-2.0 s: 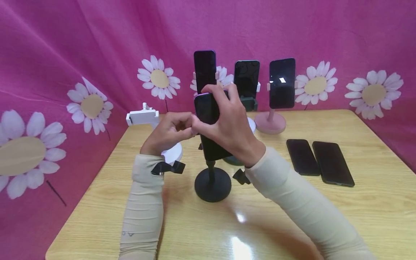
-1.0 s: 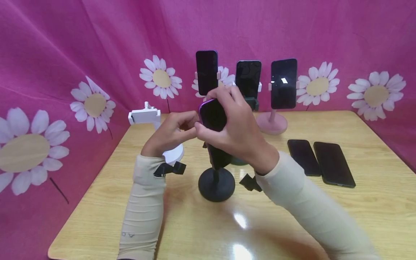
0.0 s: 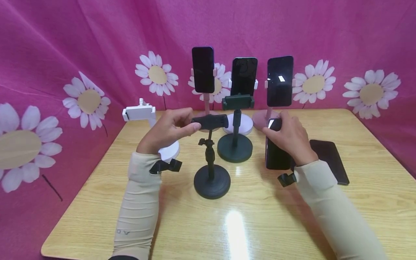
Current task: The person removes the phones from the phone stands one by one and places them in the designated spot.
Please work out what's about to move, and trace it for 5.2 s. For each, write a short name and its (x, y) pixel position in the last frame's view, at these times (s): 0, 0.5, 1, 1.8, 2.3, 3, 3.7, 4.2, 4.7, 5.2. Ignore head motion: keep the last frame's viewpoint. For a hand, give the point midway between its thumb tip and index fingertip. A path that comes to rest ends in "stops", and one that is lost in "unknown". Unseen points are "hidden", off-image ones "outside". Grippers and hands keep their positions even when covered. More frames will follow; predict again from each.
purple-edged phone: (278, 144) (274, 150) (271, 154) (272, 156) stops
black phone stand: (210, 155) (209, 155) (209, 155) (207, 154) (198, 140) (200, 140) (189, 118) (177, 109) (171, 107) (164, 106)
left hand: (196, 128) (195, 128) (198, 128) (200, 127) (191, 113) (203, 136) (192, 114) (182, 106) unknown
right hand: (270, 124) (265, 132) (263, 135) (264, 145) (264, 142) (267, 142) (266, 147) stops

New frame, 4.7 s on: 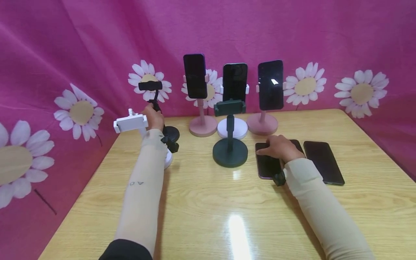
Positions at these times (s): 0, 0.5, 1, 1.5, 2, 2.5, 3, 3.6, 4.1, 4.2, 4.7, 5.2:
blue-edged phone: (195, 76) (195, 76) (195, 76) (196, 77) (190, 84) (185, 98) (185, 117) (205, 128) (232, 127) (232, 129) (225, 132) (225, 132)
pink phone stand: (201, 107) (201, 107) (201, 107) (201, 109) (196, 117) (192, 134) (194, 158) (209, 176) (231, 180) (232, 181) (226, 169) (226, 169)
right hand: (262, 150) (262, 151) (260, 150) (261, 150) (261, 150) (260, 149) (259, 143) (248, 130) (235, 107) (228, 107) (215, 111) (219, 108)

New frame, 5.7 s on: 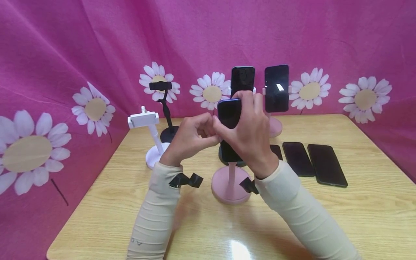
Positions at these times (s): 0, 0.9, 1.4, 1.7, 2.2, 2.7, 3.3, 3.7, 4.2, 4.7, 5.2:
blue-edged phone: (232, 131) (236, 135) (236, 135) (232, 136) (237, 139) (302, 150) (342, 193) (337, 204) (340, 212) stops
pink phone stand: (232, 166) (231, 170) (231, 172) (231, 172) (232, 176) (233, 159) stops
right hand: (228, 108) (231, 114) (230, 115) (226, 115) (230, 116) (292, 126) (327, 168) (324, 178) (325, 183) (325, 180) (325, 179)

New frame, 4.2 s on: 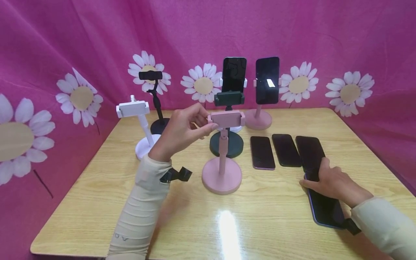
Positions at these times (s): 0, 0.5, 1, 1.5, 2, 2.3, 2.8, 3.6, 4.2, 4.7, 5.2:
pink phone stand: (223, 148) (222, 149) (221, 150) (207, 144) (195, 135) (192, 132) (189, 122) (194, 108) (193, 100) stops
left hand: (215, 125) (216, 125) (215, 125) (199, 118) (186, 107) (182, 103) (180, 94) (184, 83) (184, 78) (189, 70) (216, 70)
right hand: (311, 173) (311, 170) (311, 169) (311, 169) (310, 171) (310, 171) (310, 171) (310, 172) (310, 172) (310, 172) (280, 127)

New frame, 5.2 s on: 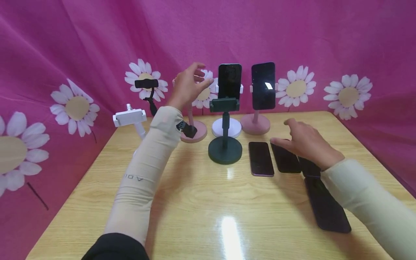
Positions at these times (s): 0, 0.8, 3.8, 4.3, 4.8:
pale teal-edged phone: (229, 83) (229, 84) (227, 128) (228, 146) (229, 140)
white phone stand: (231, 122) (230, 121) (222, 175) (224, 183) (226, 171)
left hand: (212, 76) (221, 93) (205, 140) (210, 154) (213, 147)
right hand: (277, 132) (240, 95) (239, 138) (239, 155) (239, 148)

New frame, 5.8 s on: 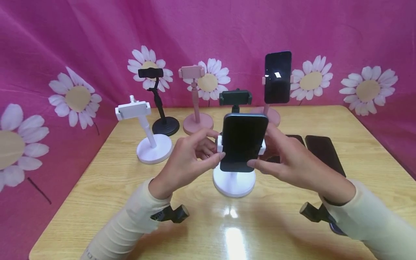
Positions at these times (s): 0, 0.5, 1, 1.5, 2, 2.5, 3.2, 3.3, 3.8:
pale teal-edged phone: (242, 142) (240, 142) (241, 142) (245, 143) (251, 152) (241, 152) (296, 168) (301, 175) (304, 194)
white phone stand: (234, 174) (233, 175) (233, 175) (232, 175) (232, 170) (232, 173) (236, 165) stops
right hand: (249, 143) (226, 124) (229, 123) (232, 124) (240, 137) (230, 139) (281, 150) (284, 154) (289, 170)

